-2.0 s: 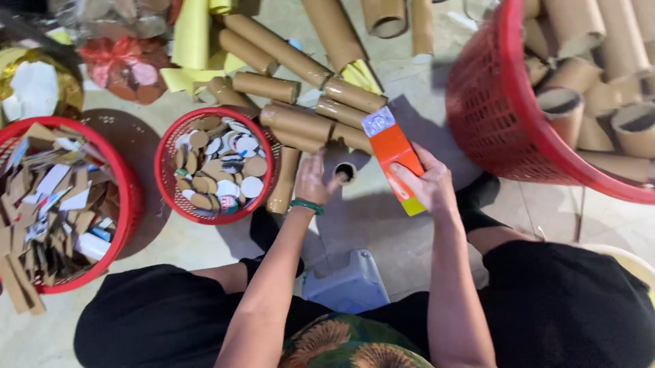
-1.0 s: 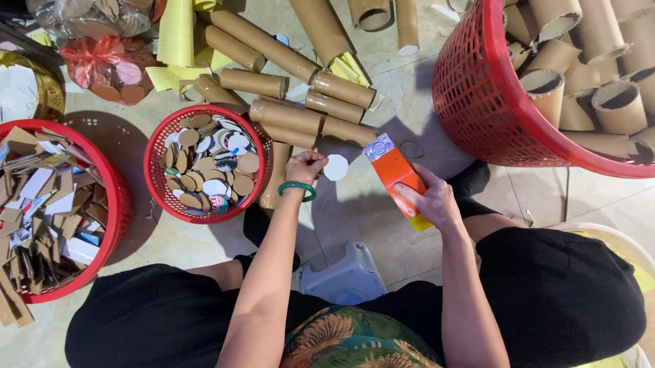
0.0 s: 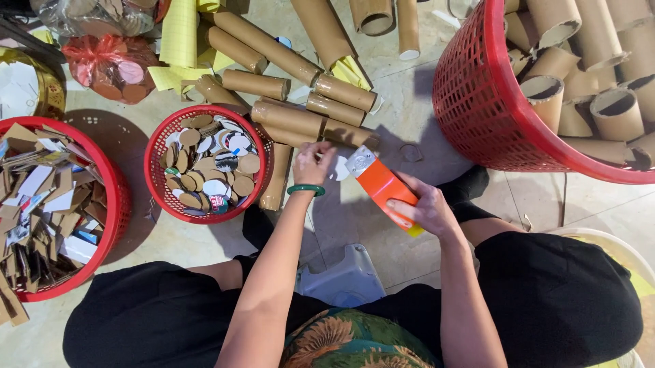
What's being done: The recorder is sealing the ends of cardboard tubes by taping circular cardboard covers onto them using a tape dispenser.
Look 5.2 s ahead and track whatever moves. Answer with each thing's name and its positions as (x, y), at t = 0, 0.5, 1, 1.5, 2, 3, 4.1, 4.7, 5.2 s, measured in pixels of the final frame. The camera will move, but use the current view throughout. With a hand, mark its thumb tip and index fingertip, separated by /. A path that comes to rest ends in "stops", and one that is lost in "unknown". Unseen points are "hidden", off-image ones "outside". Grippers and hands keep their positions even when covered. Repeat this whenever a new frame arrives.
orange tape dispenser: (385, 189) (390, 195) (371, 197) (384, 192) (370, 194) (379, 192) (394, 110) (389, 112) (390, 115)
wide cardboard tube with white patches: (372, 14) (372, 14) (372, 14) (372, 14) (372, 14) (372, 14) outside outside outside
left hand: (333, 152)/(329, 147) (326, 143)/(326, 147) (322, 153)/(315, 152) (336, 174)/(348, 143) (334, 166)/(339, 168) (355, 160)/(341, 141) (380, 54)/(381, 45) (273, 38)/(261, 51) (374, 42)/(389, 27)
right hand: (388, 201)/(395, 174) (401, 211)/(399, 179) (367, 206)/(376, 181) (368, 211)/(383, 176) (379, 210)/(375, 179) (371, 195)/(379, 172) (390, 119)/(400, 106) (389, 119)/(397, 105) (388, 125)/(406, 109)

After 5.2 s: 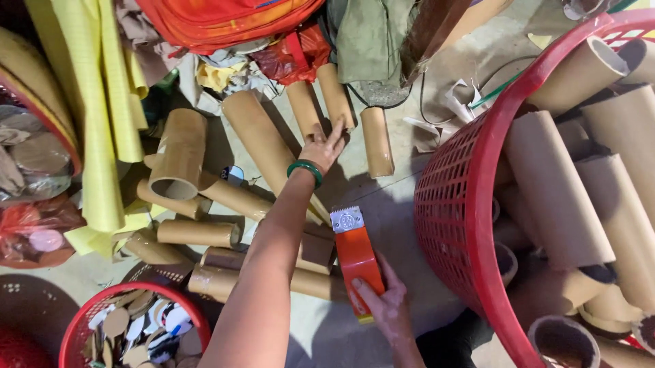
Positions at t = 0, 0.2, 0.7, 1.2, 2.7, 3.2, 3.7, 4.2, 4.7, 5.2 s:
orange tape dispenser: (357, 261) (358, 248) (367, 262) (367, 297) (374, 284) (379, 288) (361, 304) (367, 316) (367, 321) (342, 319)
short cardboard tube: (304, 109) (306, 115) (306, 149) (287, 281) (278, 305) stops
short cardboard tube: (336, 97) (334, 100) (322, 153) (301, 284) (341, 257) (323, 230) (315, 249) (312, 245) (299, 284) (299, 284)
left hand: (330, 147)/(344, 130) (337, 147)/(341, 133) (315, 159)/(317, 150) (293, 269)/(300, 263) (351, 245)/(339, 210) (343, 248)/(317, 228) (326, 247)/(304, 236) (319, 247)/(303, 233) (276, 263)/(241, 252) (193, 294)/(185, 276)
right hand: (357, 279)/(375, 247) (358, 269)/(373, 240) (368, 281)/(376, 250) (368, 311)/(379, 277) (374, 296)/(383, 271) (377, 301)/(386, 275) (360, 319)/(370, 286) (366, 330)/(376, 295) (369, 337)/(374, 301) (345, 338)/(355, 297)

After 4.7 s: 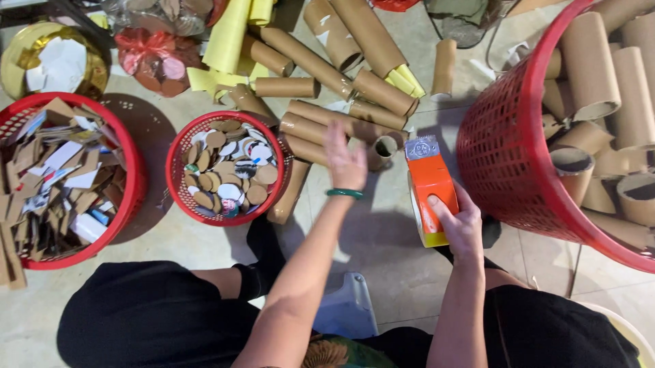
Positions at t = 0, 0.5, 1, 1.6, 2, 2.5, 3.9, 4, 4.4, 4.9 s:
orange tape dispenser: (431, 190) (409, 187) (407, 196) (402, 204) (402, 202) (392, 203) (406, 210) (407, 206) (394, 199) (412, 203)
white disc with blue mark: hidden hidden (265, 141) (352, 171) stops
left hand: (358, 145)/(336, 124) (269, 167)/(266, 152) (270, 149)/(264, 146) (341, 163)/(340, 161) (341, 159)/(337, 158) (356, 156)/(357, 159) (353, 176)/(349, 132) (354, 160)/(345, 150) (358, 165)/(364, 167) (327, 156)/(327, 158)
right hand: (432, 198)/(440, 179) (410, 196)/(422, 177) (406, 204)/(420, 185) (403, 210)/(418, 192) (403, 212)/(412, 190) (401, 222)/(403, 189) (409, 222)/(415, 198) (415, 222)/(416, 194) (404, 217)/(399, 185) (404, 213)/(412, 186)

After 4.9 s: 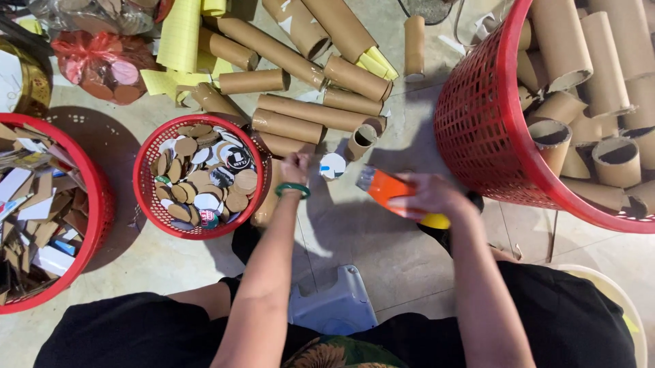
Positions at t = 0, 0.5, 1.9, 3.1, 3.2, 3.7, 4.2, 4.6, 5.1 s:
orange tape dispenser: (397, 195) (378, 203) (385, 206) (368, 185) (369, 185) (371, 185) (374, 188) (366, 189) (389, 201)
brown cardboard disc: hidden hidden hidden hidden (246, 155) (280, 154) (319, 167) stops
left hand: (306, 154)/(306, 156) (353, 170)/(339, 149) (342, 123)/(316, 92) (252, 168)/(253, 153) (250, 170)/(249, 150) (266, 151)/(263, 148) (311, 162)/(306, 158) (311, 150)/(312, 153) (301, 148)/(299, 152)
right hand: (390, 208)/(396, 177) (372, 208)/(373, 192) (378, 209)/(384, 189) (364, 192)/(373, 171) (365, 191)/(376, 170) (368, 191)/(378, 168) (371, 194)/(380, 171) (376, 204)/(374, 174) (400, 214)/(395, 188)

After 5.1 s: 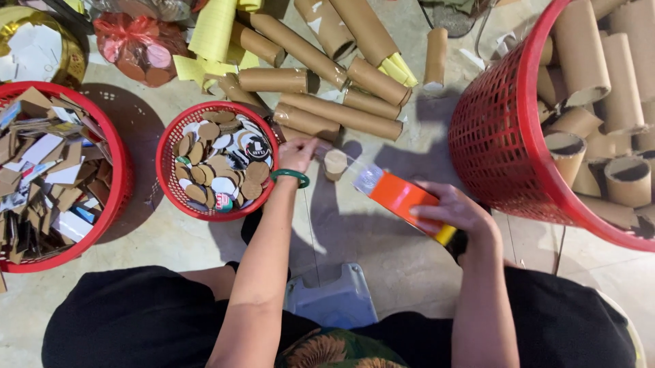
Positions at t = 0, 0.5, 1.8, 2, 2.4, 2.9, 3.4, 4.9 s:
orange tape dispenser: (401, 200) (376, 199) (380, 185) (381, 187) (409, 200) (381, 194) (388, 179) (443, 175)
short cardboard tube: (335, 168) (335, 168) (335, 170) (336, 172) (335, 167) (346, 165) (339, 147) (376, 73)
brown cardboard disc: (336, 160) (336, 160) (336, 160) (336, 160) (336, 160) (347, 156) (343, 142) hidden
left hand: (318, 143)/(315, 147) (326, 155)/(311, 148) (344, 154)/(349, 156) (336, 147)/(351, 155) (315, 141)/(309, 146) (352, 156)/(343, 140) (349, 145)/(345, 138) (373, 89)/(358, 95)
right hand: (412, 213)/(408, 188) (370, 207)/(381, 181) (388, 201)/(388, 170) (390, 202)/(389, 172) (414, 210)/(415, 181) (372, 198)/(383, 174) (376, 194)/(392, 163) (442, 177)/(458, 155)

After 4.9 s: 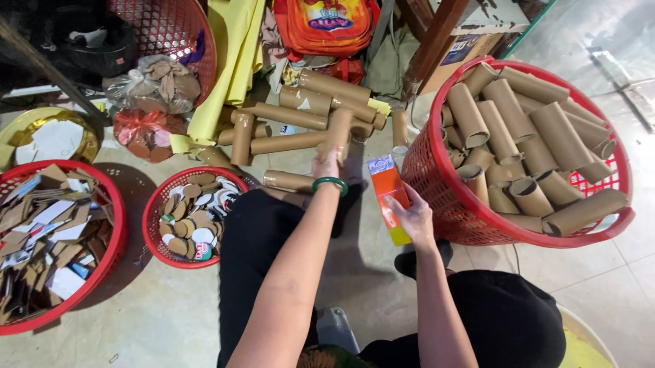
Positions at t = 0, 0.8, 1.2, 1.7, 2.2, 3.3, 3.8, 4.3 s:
orange tape dispenser: (390, 196) (372, 203) (370, 200) (374, 197) (366, 199) (347, 210) (353, 220) (361, 224)
short cardboard tube: hidden hidden hidden (449, 120) (313, 206) stops
black printed disc: (242, 197) (242, 197) (242, 197) (242, 197) (242, 197) (244, 193) (266, 187) (320, 202)
large red basket of tubes: (520, 153) (520, 153) (518, 167) (489, 158) stops
left hand: (336, 145)/(326, 152) (454, 160)/(456, 145) (459, 216)/(455, 195) (432, 126)/(437, 109) (310, 208)/(306, 197) (255, 204)/(231, 190) (275, 198)/(257, 188) (321, 217)/(314, 195)
right hand: (388, 196)/(400, 182) (375, 214)/(381, 205) (376, 223)/(384, 212) (380, 210)/(382, 200) (366, 201)/(371, 188) (345, 214)/(353, 198) (352, 224)/(362, 208) (359, 229)/(367, 212)

